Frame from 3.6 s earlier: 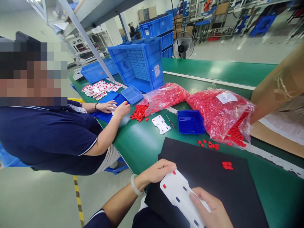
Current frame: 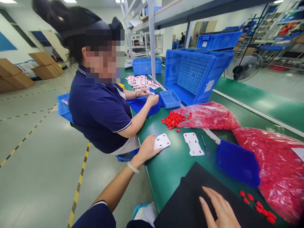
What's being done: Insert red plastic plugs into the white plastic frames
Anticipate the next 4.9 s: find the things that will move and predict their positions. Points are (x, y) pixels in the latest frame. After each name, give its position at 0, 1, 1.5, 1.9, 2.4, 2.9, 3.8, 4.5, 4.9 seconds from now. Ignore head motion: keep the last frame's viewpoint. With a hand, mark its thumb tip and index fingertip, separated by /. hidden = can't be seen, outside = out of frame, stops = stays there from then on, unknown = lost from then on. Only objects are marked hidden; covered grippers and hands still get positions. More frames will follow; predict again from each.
white plastic frame with red plugs: (159, 143) (192, 198) (191, 197) (189, 192) (189, 191) (189, 193) (190, 191) (191, 193) (191, 193)
black cloth mat: (204, 203) outside outside outside outside outside outside outside outside
left hand: (162, 149)/(158, 141) (191, 216)/(189, 192) (190, 213)/(188, 192) (191, 206)/(188, 188) (191, 203)/(187, 187) (194, 202)/(188, 186) (191, 207)/(188, 187) (192, 210)/(187, 187) (192, 211)/(187, 187)
right hand: (201, 200)/(202, 187) (201, 175)/(200, 180) (206, 175)/(206, 180) (204, 192)/(201, 196) (204, 190)/(200, 193) (202, 197)/(199, 198) (201, 184)/(200, 187) (197, 173)/(196, 176) (205, 181)/(205, 185)

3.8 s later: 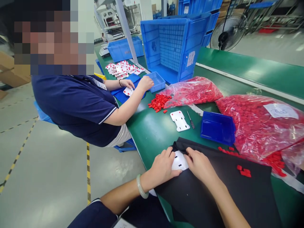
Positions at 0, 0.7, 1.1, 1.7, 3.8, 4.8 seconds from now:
white plastic frame with red plugs: (178, 161) (179, 163) (180, 163) (179, 165) (146, 121) (146, 121)
black cloth mat: (219, 189) (217, 192) (218, 192) (220, 193) (216, 194) (206, 186)
left hand: (180, 173)/(176, 159) (180, 176)/(175, 159) (180, 177)/(175, 159) (179, 176)/(175, 160) (193, 190)/(194, 161) (178, 181)/(189, 166)
right hand: (187, 154)/(186, 157) (184, 146)/(183, 149) (190, 151)/(191, 154) (188, 160)/(186, 161) (236, 209)/(233, 201) unknown

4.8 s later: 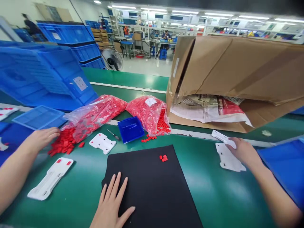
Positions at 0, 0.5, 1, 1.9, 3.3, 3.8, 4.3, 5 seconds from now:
white plastic frame: (224, 139) (186, 161) (111, 207) (122, 182) (97, 190) (103, 183) (112, 182) (117, 185)
small red plastic plug: hidden hidden hidden (150, 139) (107, 204) (136, 130) (137, 131) (133, 149)
left hand: (129, 201)/(128, 178) (134, 195)/(134, 176) (115, 184)/(134, 175) (113, 188)/(106, 177) (107, 198)/(119, 203) (105, 182)/(111, 182) (115, 179)/(114, 169) (118, 180)/(119, 182)

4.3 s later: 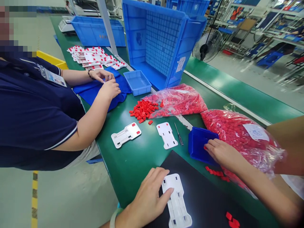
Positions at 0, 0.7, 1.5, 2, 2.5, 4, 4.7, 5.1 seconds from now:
white plastic frame: (176, 201) (182, 216) outside outside outside outside (177, 223) (183, 227)
small red plastic plug: (205, 148) (216, 186) outside outside (168, 227) (168, 218) (166, 203) (174, 201)
left hand: (172, 190)/(171, 174) (176, 197)/(175, 199) outside/(182, 219) outside/(185, 221) outside/(181, 217) (172, 225)/(181, 217) (174, 211)/(177, 209) (182, 215)/(178, 199)
right hand: (206, 147)/(207, 149) (216, 192)/(218, 188) outside outside outside (174, 217)/(172, 210) (178, 214)/(176, 206) (183, 216)/(180, 209)

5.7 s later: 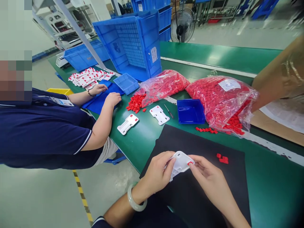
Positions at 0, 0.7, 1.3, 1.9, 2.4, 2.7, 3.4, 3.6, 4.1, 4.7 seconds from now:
white plastic frame: (179, 164) (188, 164) (184, 165) (184, 165) (182, 168) (182, 168) (179, 167) (178, 165) (176, 161) (176, 160)
small red plastic plug: (190, 163) (193, 163) (195, 163) (196, 163) (195, 163) (195, 165) (194, 163) (193, 167) (186, 173) (186, 173)
left hand: (175, 160)/(181, 160) (180, 170)/(187, 167) (180, 165)/(184, 166) (182, 163)/(187, 162) (181, 158)/(185, 158) (183, 161)/(185, 167) (182, 155)/(185, 157) (183, 153)/(183, 160) (171, 147)/(175, 144) (185, 161)/(190, 161)
right hand: (190, 165)/(185, 157) (194, 160)/(190, 160) (192, 162)/(188, 158) (193, 165)/(190, 160) (195, 168)/(192, 158) (196, 170)/(192, 160) (192, 162)/(186, 156) (212, 160)/(203, 154) (240, 171)/(235, 166) (226, 161)/(226, 155)

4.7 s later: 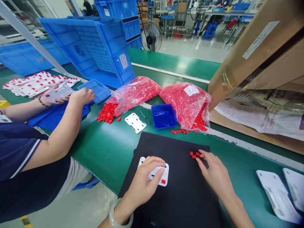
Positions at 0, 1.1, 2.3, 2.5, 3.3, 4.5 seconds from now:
white plastic frame: (153, 171) (147, 172) (156, 172) (155, 177) (151, 175) (153, 171)
small red plastic plug: (163, 182) (154, 182) (162, 181) (165, 184) hidden hidden
small red plastic plug: (198, 154) (159, 149) (166, 118) (170, 123) (154, 172) (156, 171)
left hand: (161, 169)/(167, 168) (153, 160)/(159, 158) (164, 173)/(160, 155) (167, 184)/(159, 166) (149, 172)/(150, 173) (153, 175)/(153, 177)
right hand: (198, 158)/(197, 152) (162, 150)/(160, 145) (167, 118)/(168, 117) (171, 125)/(172, 124) (154, 174)/(156, 173) (158, 171)/(157, 167)

